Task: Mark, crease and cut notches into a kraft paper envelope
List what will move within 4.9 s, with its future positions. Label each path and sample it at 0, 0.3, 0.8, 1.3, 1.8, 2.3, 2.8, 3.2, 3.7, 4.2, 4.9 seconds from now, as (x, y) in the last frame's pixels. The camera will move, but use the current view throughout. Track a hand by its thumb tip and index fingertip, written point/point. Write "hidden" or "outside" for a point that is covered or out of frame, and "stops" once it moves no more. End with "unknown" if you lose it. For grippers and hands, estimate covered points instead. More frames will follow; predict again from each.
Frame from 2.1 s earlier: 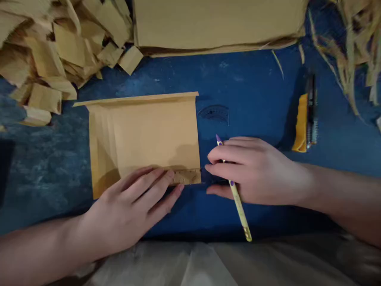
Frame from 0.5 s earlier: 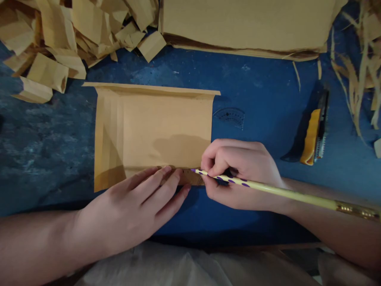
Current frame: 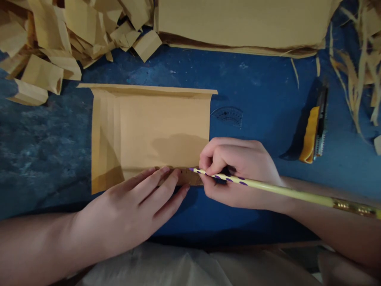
yellow pencil with purple spots: (271, 188) (270, 187) (270, 187) (272, 186) (273, 186) (273, 185) (273, 185) (278, 185) (278, 183) stops
right hand: (208, 175)/(221, 182) (209, 175)/(221, 182) (208, 174)/(220, 180) (209, 174)/(223, 182) (213, 175)/(228, 180) (212, 174)/(226, 180) (212, 173)/(224, 180) (219, 171)/(235, 179) stops

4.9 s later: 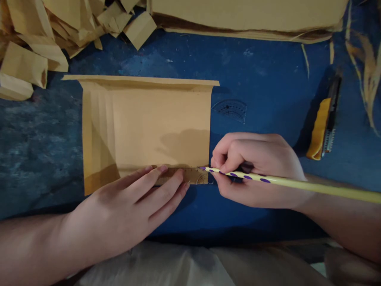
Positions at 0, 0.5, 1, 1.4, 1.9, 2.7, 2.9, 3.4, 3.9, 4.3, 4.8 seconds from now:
kraft paper envelope: (146, 133) (146, 133) (146, 133) (146, 133) (146, 133) (146, 133) (146, 133) (146, 133) (147, 133) (149, 143) (136, 166)
clear plastic ruler: (192, 176) (192, 175) (193, 176) (193, 176) (193, 176) (193, 175) (193, 177) (192, 171) (193, 132) (186, 139) (167, 170)
yellow pencil with purple spots: (285, 182) (290, 179) (290, 180) (291, 180) (291, 180) (310, 180) hidden hidden (297, 221) (260, 146) (280, 37)
left hand: (157, 202)/(184, 188) (157, 204)/(182, 187) (156, 204)/(183, 187) (156, 203)/(184, 187) (155, 202)/(184, 187) (156, 202)/(183, 187) (159, 201)/(182, 188) (168, 170)/(169, 163) (182, 114)/(175, 114) (180, 116)/(188, 89) (171, 150)/(188, 128)
right hand: (218, 171)/(237, 178) (222, 169)/(244, 174) (225, 170)/(245, 176) (224, 169)/(243, 177) (224, 168)/(244, 176) (225, 167)/(249, 175) (235, 161)/(257, 168) (244, 169)/(242, 183) (243, 147)/(218, 147) (267, 104)/(244, 97) (250, 69)/(266, 44)

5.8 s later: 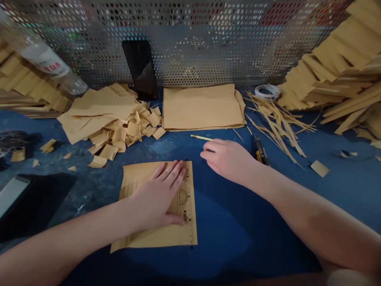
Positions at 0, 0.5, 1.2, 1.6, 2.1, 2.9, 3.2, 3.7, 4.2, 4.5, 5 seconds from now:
left hand: (187, 225)/(186, 170) (188, 231)/(186, 170) (185, 235)/(186, 170) (188, 238)/(187, 170) (188, 238)/(187, 170) (189, 235)/(188, 170) (186, 238)/(188, 170) stops
right hand: (209, 157)/(205, 161) (203, 158)/(193, 159) (198, 158)/(194, 155) (195, 162)/(194, 158) (195, 164)/(198, 159) stops

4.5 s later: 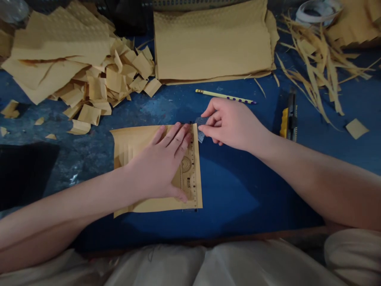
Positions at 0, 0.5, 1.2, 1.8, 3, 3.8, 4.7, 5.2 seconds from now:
small clear protractor piece: (201, 129) (202, 129) (201, 128) (200, 128) (196, 139) (198, 157) (195, 141) (199, 190)
left hand: (187, 202)/(190, 135) (189, 201)/(190, 134) (189, 201)/(191, 134) (190, 201)/(190, 134) (187, 201)/(191, 136) (186, 200)/(192, 135) (184, 200)/(196, 139) (188, 194)/(192, 133)
right hand: (199, 128)/(206, 121) (199, 129)/(206, 121) (199, 129)/(206, 122) (199, 127)/(205, 120) (193, 141)/(196, 136) (194, 163)/(199, 159) (193, 147)/(196, 142) (197, 198)/(201, 194)

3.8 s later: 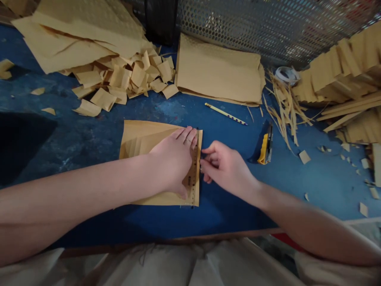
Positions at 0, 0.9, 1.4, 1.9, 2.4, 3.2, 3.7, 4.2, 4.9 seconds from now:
clear plastic ruler: (190, 168) (192, 168) (192, 169) (191, 170) (191, 171) (177, 176) (184, 185) (182, 179) (206, 176)
small clear protractor piece: (203, 158) (202, 144) (200, 187) (202, 136) (203, 151) (227, 142) stops
left hand: (183, 198)/(196, 139) (182, 197)/(198, 144) (185, 192)/(196, 138) (183, 195)/(197, 143) (185, 198)/(199, 139) (165, 206)/(183, 144) (166, 165)/(176, 162) (176, 157)/(178, 154) (209, 146)/(198, 154)
right hand: (199, 163)/(204, 159) (199, 149)/(205, 144) (198, 194)/(203, 190) (199, 137)/(205, 135) (202, 157)/(208, 153) (228, 141)/(228, 136) (195, 223)/(188, 214) (188, 242)/(174, 228) (203, 225)/(197, 210)

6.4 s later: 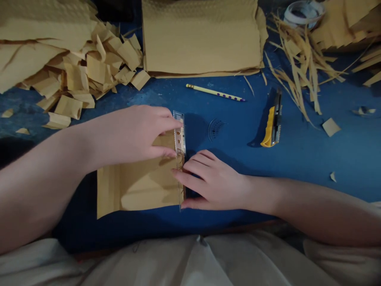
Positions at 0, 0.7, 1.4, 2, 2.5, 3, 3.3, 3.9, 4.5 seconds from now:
small clear protractor piece: (215, 129) (215, 129) (215, 129) (215, 129) (206, 135) (195, 143) (192, 143) (184, 135) (181, 111)
left hand: (173, 149)/(179, 132) (167, 153)/(172, 132) (170, 169)/(177, 133) (172, 187)/(177, 130) (173, 190)/(177, 132) (172, 191)/(174, 134) (172, 192)/(177, 135) (171, 191)/(177, 139) (172, 192)/(177, 136)
right hand: (177, 208)/(173, 175) (174, 201)/(179, 172) (181, 195)/(181, 174) (180, 193)/(180, 172) (208, 134)/(213, 125) (190, 148)/(190, 138) (186, 150)/(190, 140) (187, 144)/(182, 133) (183, 114)/(179, 111)

